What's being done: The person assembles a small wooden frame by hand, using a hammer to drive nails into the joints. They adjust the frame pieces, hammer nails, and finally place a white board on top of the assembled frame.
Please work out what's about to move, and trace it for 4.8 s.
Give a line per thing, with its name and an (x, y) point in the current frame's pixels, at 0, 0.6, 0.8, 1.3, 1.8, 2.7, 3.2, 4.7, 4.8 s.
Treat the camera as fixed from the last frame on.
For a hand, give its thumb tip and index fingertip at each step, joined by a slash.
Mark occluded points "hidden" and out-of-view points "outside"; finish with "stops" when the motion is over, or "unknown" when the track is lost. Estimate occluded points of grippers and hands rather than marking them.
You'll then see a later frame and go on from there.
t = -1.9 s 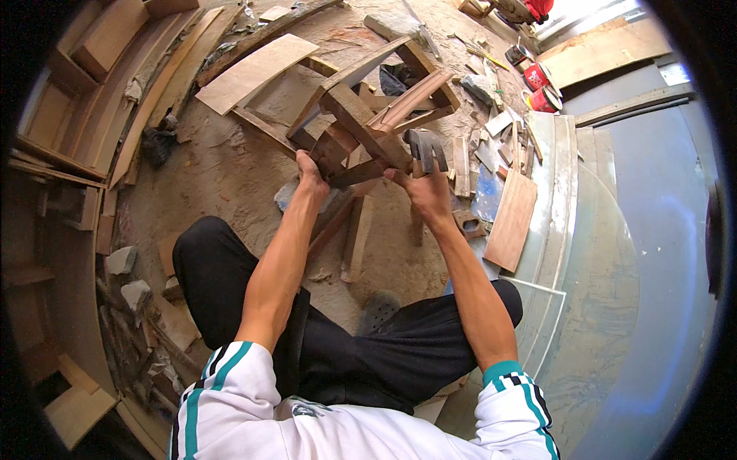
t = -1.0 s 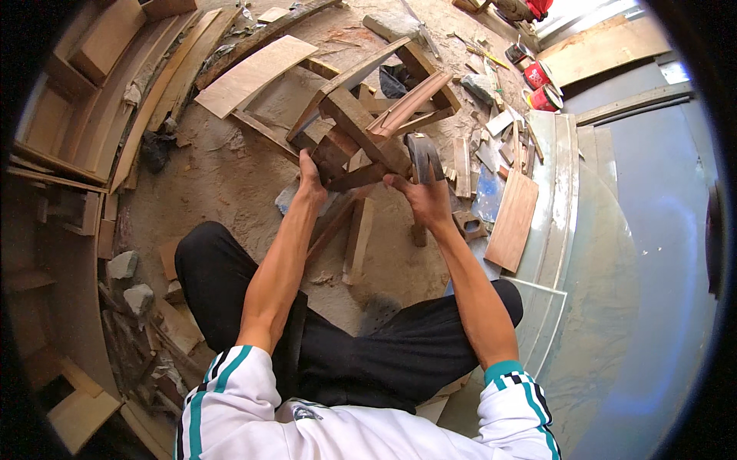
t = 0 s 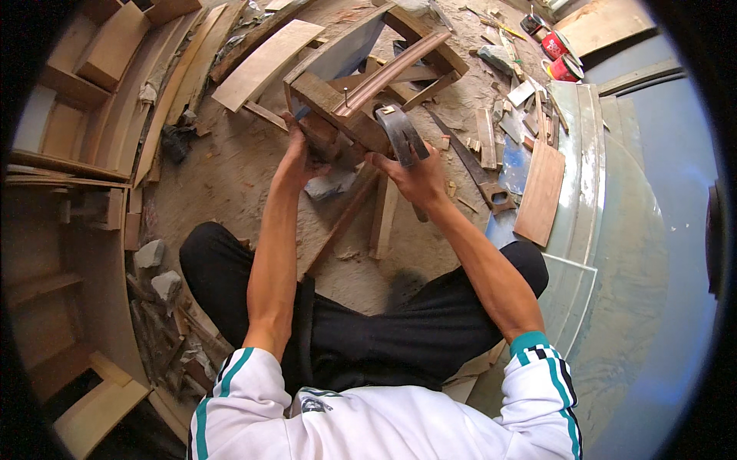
small wooden frame: (371, 83) (366, 90) (367, 86) (374, 71) (377, 74) (409, 58) (410, 63) stops
claw hammer: (403, 141) (398, 147) (384, 151) (389, 149) (411, 137) (430, 119) (425, 131) (414, 126) (418, 127)
left hand: (286, 115)/(322, 131) (306, 107)/(307, 150) (322, 102)/(303, 145) (324, 101)/(314, 137) (328, 101)/(318, 137) (368, 77)/(349, 114) (370, 85)/(356, 118) (369, 129)/(356, 110) (370, 130)/(356, 110)
right hand: (369, 158)/(388, 139) (365, 160)/(386, 151) (365, 160)/(385, 153) (378, 151)/(398, 153) (379, 160)/(392, 141) (414, 123)/(424, 115) (411, 135)/(424, 130) (419, 138)/(425, 126) (418, 134)/(426, 126)

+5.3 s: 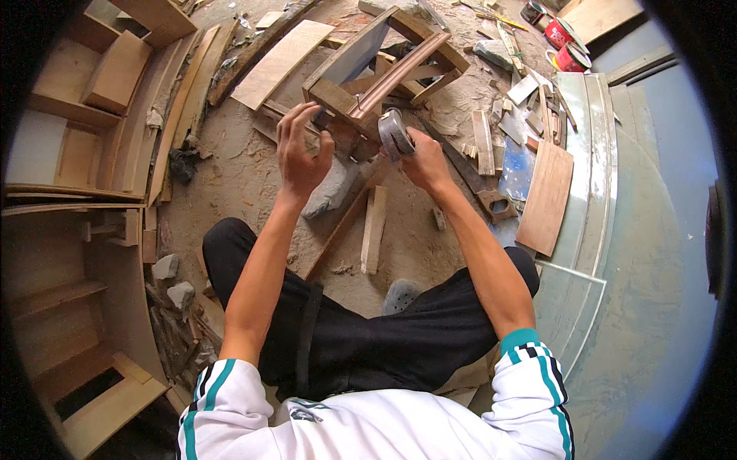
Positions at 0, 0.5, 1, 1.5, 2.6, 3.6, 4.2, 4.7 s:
claw hammer: (396, 137) (404, 141) (426, 93) (405, 97) (388, 76) (391, 80) (402, 72) (427, 94)
left hand: (328, 132)/(321, 107) (355, 108)/(357, 104) (362, 110)/(367, 106) (369, 109)/(372, 102) (377, 117)/(369, 102) (370, 112)/(370, 106) stops
right hand: (394, 150)/(398, 141) (397, 155)/(390, 146) (403, 110)/(412, 111) (376, 109)/(391, 98) (365, 95)/(374, 100) (378, 99)/(400, 100) (378, 94)/(391, 93) (401, 112)/(418, 111)

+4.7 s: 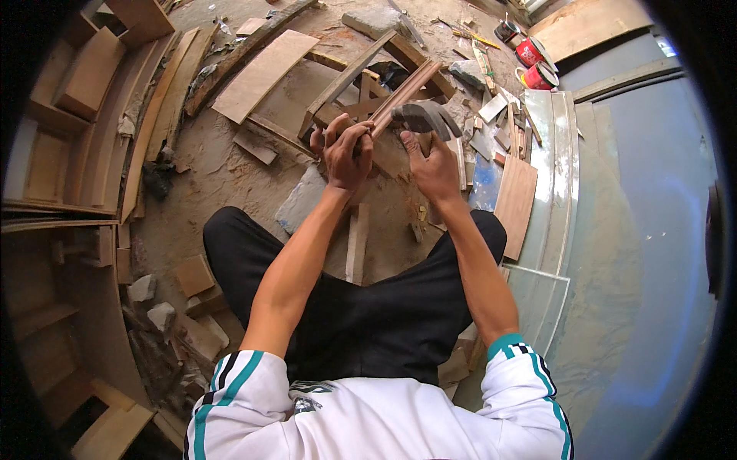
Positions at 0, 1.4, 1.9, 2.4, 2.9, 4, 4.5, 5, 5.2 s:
claw hammer: (425, 124) (404, 148) (409, 132) (414, 111) (396, 118) (388, 120) (402, 119) (390, 134) (397, 129)
right hand: (401, 141)/(414, 138) (378, 170)/(389, 157) (380, 137)/(390, 132) (385, 124)/(399, 133) (388, 135)/(398, 134) (384, 140)/(397, 127) (390, 140)/(407, 126) (381, 154)/(392, 134) (390, 151)/(401, 132)

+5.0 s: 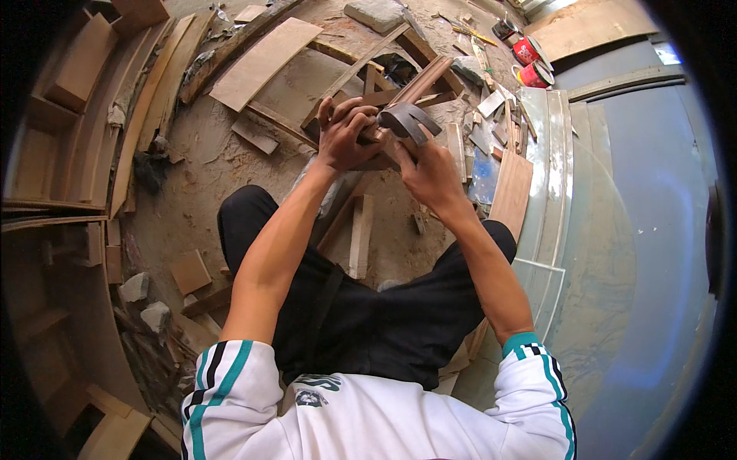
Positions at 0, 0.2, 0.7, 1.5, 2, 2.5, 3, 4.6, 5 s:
claw hammer: (408, 125) (414, 121) (441, 100) (425, 112) (415, 134) (417, 114) (431, 85) (433, 100) (450, 105)
right hand: (399, 144)/(409, 125) (408, 142)/(418, 124) (414, 120)/(424, 114) (407, 133)/(417, 115) (405, 151)/(409, 133) (408, 134)/(418, 117) (416, 110)/(425, 101) (415, 122)/(422, 113) (426, 122)/(435, 123)

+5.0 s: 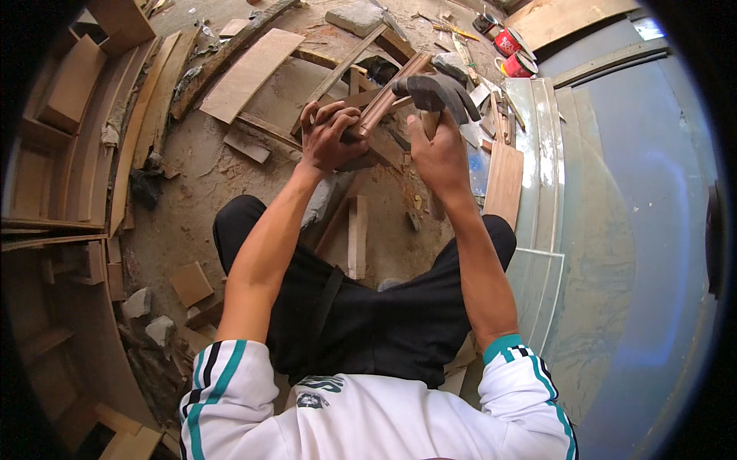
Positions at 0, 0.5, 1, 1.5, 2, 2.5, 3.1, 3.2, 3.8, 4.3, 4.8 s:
claw hammer: (434, 100) (407, 126) (424, 115) (389, 125) (413, 105) (430, 112) (398, 105) (427, 106) (405, 97) (417, 103) (391, 113)
left hand: (368, 141)/(359, 120) (345, 158)/(351, 103) (339, 138)/(350, 105) (335, 126)/(351, 106) (332, 128)/(347, 108) (335, 125)/(350, 104) (337, 133)/(349, 104) (337, 134)/(348, 104) (335, 141)/(345, 105) (335, 135)/(349, 102) (340, 142)/(348, 102)
right hand: (412, 118)/(421, 119) (390, 142)/(397, 146) (394, 133)/(403, 129) (388, 134)/(395, 136) (396, 126)/(403, 131) (397, 134)/(401, 128) (393, 133)/(397, 117) (395, 131)/(402, 109) (396, 128)/(398, 107) (394, 135)/(396, 118) (390, 138)/(393, 126)

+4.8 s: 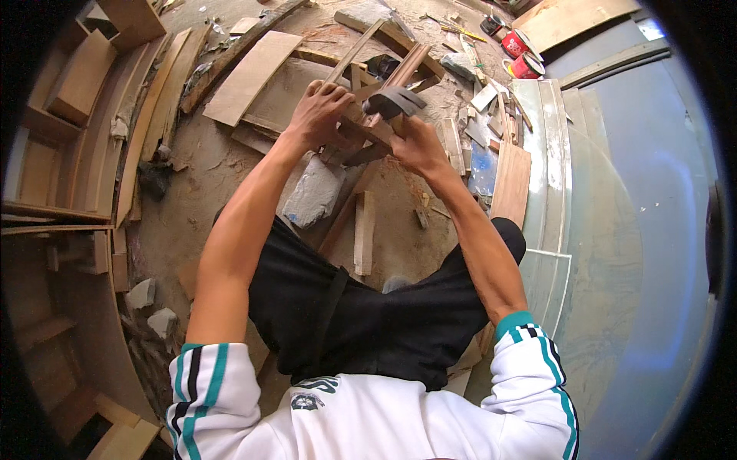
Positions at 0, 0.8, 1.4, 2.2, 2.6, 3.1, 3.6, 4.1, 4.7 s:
claw hammer: (394, 106) (401, 99) (394, 118) (383, 93) (382, 77) (383, 113) (446, 149) (422, 209) (419, 206)
left hand: (344, 136)/(351, 96) (344, 138)/(349, 96) (346, 142)/(353, 99) (345, 134)/(353, 101) (346, 138)/(353, 99) (351, 140)/(357, 102) (378, 116)/(352, 99) (355, 115)/(347, 101) (363, 160)/(329, 135)
right hand: (393, 130)/(396, 118) (396, 125)/(397, 105) (389, 133)/(388, 117) (398, 119)/(399, 112) (398, 116)/(395, 105) (393, 137)/(390, 118) (430, 162)/(437, 154) (420, 214)/(421, 208) (367, 91)/(378, 101)

